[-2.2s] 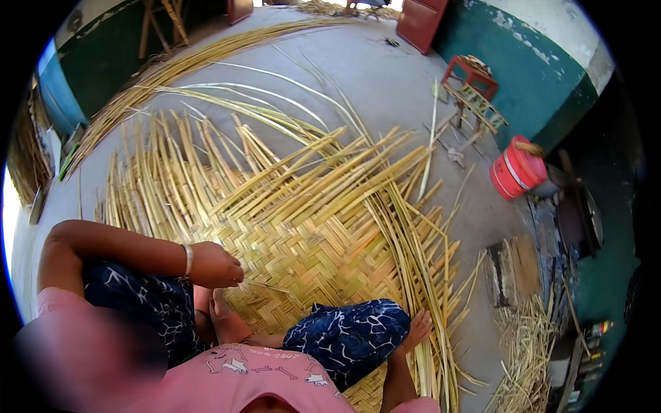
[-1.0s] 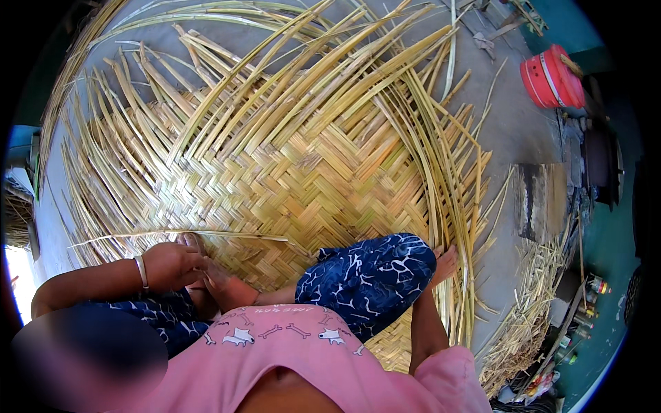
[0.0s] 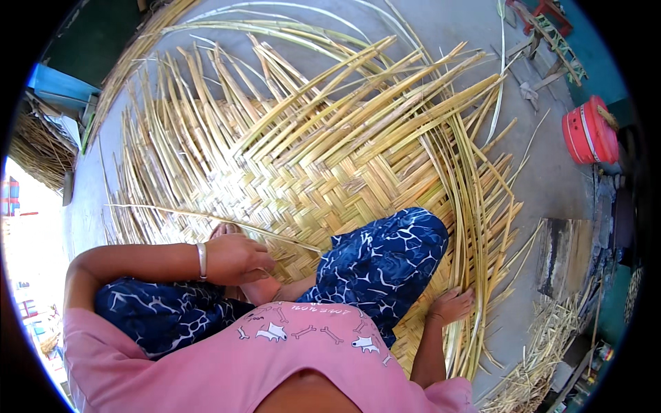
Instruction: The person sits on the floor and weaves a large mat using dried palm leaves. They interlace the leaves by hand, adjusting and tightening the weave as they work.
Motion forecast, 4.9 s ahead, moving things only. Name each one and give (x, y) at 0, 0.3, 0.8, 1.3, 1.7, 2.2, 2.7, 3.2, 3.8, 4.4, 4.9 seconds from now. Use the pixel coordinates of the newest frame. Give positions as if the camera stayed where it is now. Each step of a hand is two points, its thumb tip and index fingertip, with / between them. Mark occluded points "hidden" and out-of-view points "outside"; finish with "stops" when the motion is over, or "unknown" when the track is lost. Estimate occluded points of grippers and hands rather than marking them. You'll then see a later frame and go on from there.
left hand: (259, 280)/(267, 271) (250, 283)/(257, 273) (248, 276)/(249, 267) (220, 262)/(224, 251) (192, 194)/(196, 184) (149, 161)/(145, 149) (188, 168)/(186, 165) (189, 171)/(188, 164) (189, 171)/(188, 165) (191, 169)/(188, 162) (194, 170)/(192, 165)
right hand: (457, 290)/(472, 289) (459, 287)/(473, 286) (460, 283)/(474, 283) (458, 287)/(473, 286) (456, 264)/(475, 243) (234, 275)/(230, 247) (240, 269)/(244, 248) (241, 271)/(245, 252) (239, 268)/(243, 255) (243, 270)/(247, 254) (247, 224)/(255, 195)

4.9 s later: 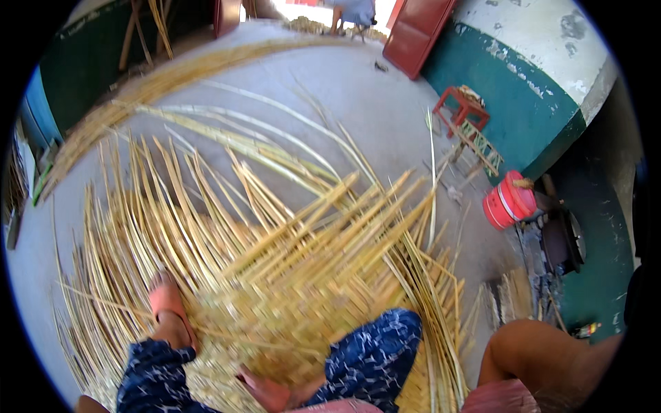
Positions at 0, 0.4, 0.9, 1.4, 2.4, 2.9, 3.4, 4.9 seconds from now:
bunch of dried palm leaf strips: (291, 227) (291, 227) (291, 227) (291, 227) (291, 227) (302, 218) (311, 235) (314, 254)
left hand: (167, 280)/(164, 274) (163, 279)/(158, 275) (168, 279)/(163, 273) (168, 281)/(163, 275) (247, 272)/(243, 240) (282, 232)/(266, 217) (292, 230)/(281, 239) (300, 258)/(292, 257)
right hand: (280, 338)/(280, 313) (295, 270)/(299, 240) (233, 374)/(231, 364) (231, 360)/(230, 353) (373, 256)/(375, 247) (351, 253)/(353, 250) (356, 242)/(352, 243) (320, 282)/(318, 276)

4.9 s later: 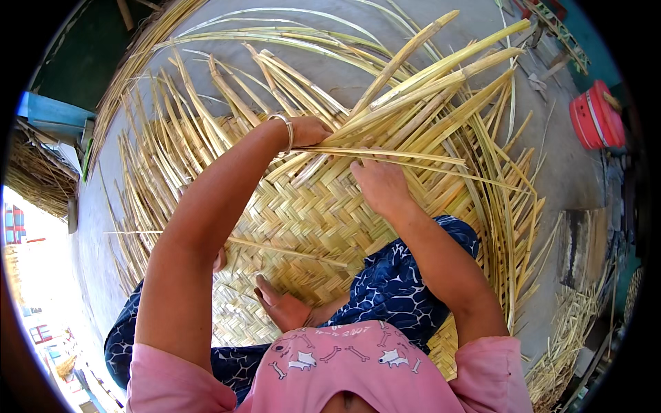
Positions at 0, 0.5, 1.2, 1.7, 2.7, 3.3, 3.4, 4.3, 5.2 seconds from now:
bunch of dried palm leaf strips: (356, 139) (341, 136) (330, 134) (327, 156) (298, 207) (295, 209) (295, 209) (295, 214) (303, 210)
wide dried palm leaf strip: hidden hidden hidden (388, 90) (388, 90) (359, 122) (356, 120) stops
left hand: (336, 145)/(330, 145) (333, 147)/(330, 147) (307, 145)/(302, 152) (305, 153)/(303, 146) (295, 171)/(288, 170) (293, 178)/(288, 178) (292, 179)/(286, 179) (290, 179)/(283, 180) (301, 175)/(299, 160)
right hand: (362, 176)/(361, 168) (358, 175)/(353, 164) (352, 165)/(339, 150) (366, 141)/(358, 126) (350, 104)/(342, 106) (364, 110)/(361, 108) (362, 110)/(359, 110) (349, 107)/(348, 104) (337, 126)/(332, 122)

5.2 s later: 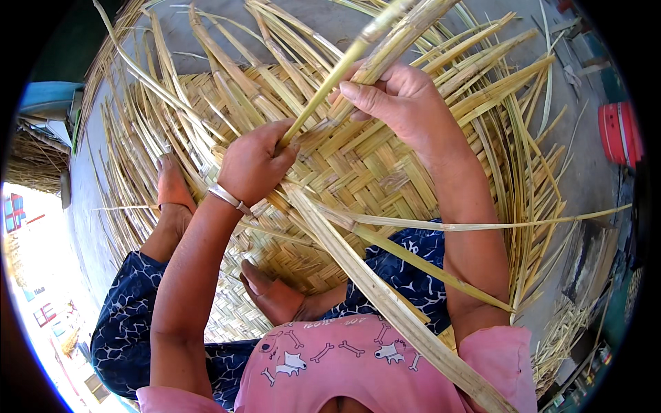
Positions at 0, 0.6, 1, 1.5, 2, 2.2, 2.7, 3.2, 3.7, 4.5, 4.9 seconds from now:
bunch of dried palm leaf strips: (294, 191) (297, 188) (298, 191) (293, 192) (285, 195) stops
wide dried palm leaf strip: (367, 74) (376, 76) (333, 62) (268, 54) (246, 88) (247, 98) (253, 102) (250, 100) (250, 101) (256, 104) (257, 106)
left hand: (292, 147)/(292, 126) (304, 147)/(297, 139) (298, 145)/(293, 141) (288, 141)/(283, 142) (279, 146)/(272, 148) stops
right hand: (343, 87)/(336, 81) (355, 90)/(344, 83) (375, 76)/(358, 75) (341, 89)/(340, 82) (341, 91)/(339, 75) (313, 101)/(307, 90) (302, 143)/(292, 137) (306, 125)/(296, 119) (296, 161)/(288, 160) (310, 136)/(296, 128) (322, 114)/(312, 107)

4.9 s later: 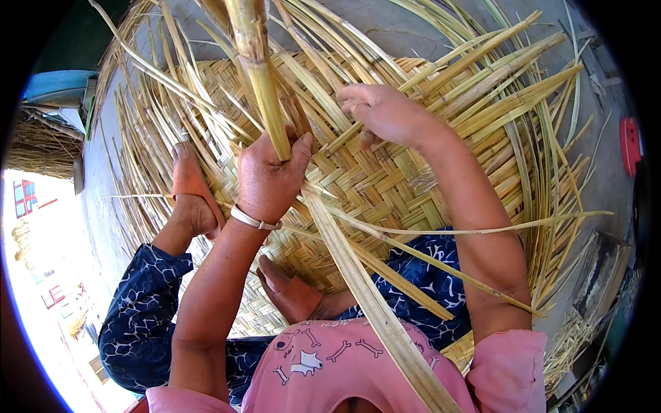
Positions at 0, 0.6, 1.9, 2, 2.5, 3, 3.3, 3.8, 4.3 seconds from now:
bunch of dried palm leaf strips: (309, 193) (310, 191) (315, 187) (315, 187) (317, 189) (319, 186) (321, 176) (320, 182) (341, 166)
wide dried palm leaf strip: (284, 95) (292, 98) (272, 55) (270, 51) (271, 50) (272, 47) (280, 46) hidden hidden
small bunch of pale palm leaf strips: (356, 54) (356, 54) (356, 54) (356, 54) (356, 54) (348, 54) (346, 54) (341, 41) (335, 34)
left hand: (308, 139)/(299, 145) (308, 140)/(299, 140) (312, 135)/(305, 129) (312, 135)/(304, 130) (312, 134)/(305, 126) (314, 132)/(306, 129) (313, 122)/(307, 119) (303, 117)/(297, 122) (327, 111)/(324, 109)
right hand: (353, 107)/(341, 99) (371, 92)/(359, 81) (385, 68)/(376, 57) (381, 69)/(372, 59) (374, 91)/(381, 87) (365, 90)/(371, 64) (362, 88)/(365, 73) (350, 83)/(348, 68) (349, 57)/(336, 52)

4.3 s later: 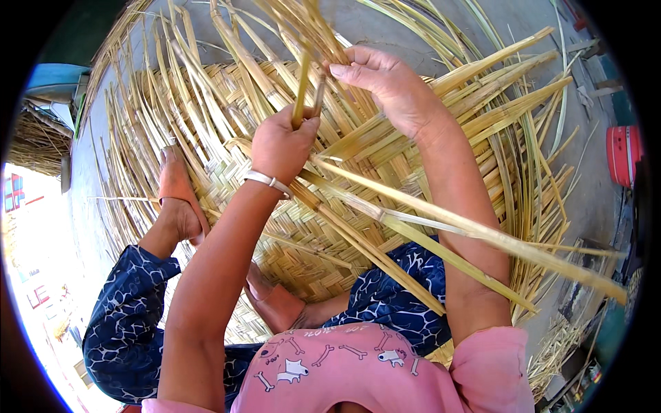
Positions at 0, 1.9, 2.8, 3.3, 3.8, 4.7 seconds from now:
bunch of dried palm leaf strips: (325, 176) (307, 185) (331, 156) (353, 133) (338, 106) (298, 153)
small bunch of pale palm leaf strips: (325, 46) (318, 43) (328, 39) (316, 24) (302, 27) (302, 27)
left hand: (313, 121)/(310, 119) (284, 122)/(282, 134) (292, 107)/(293, 117) (327, 109)/(323, 109) (320, 103)/(317, 105) (283, 118)/(275, 121)
right hand: (337, 69)/(325, 64) (334, 100)/(342, 99) (337, 89)/(342, 87) (339, 76)/(336, 68) (404, 89)/(396, 78) (330, 60)/(325, 59)

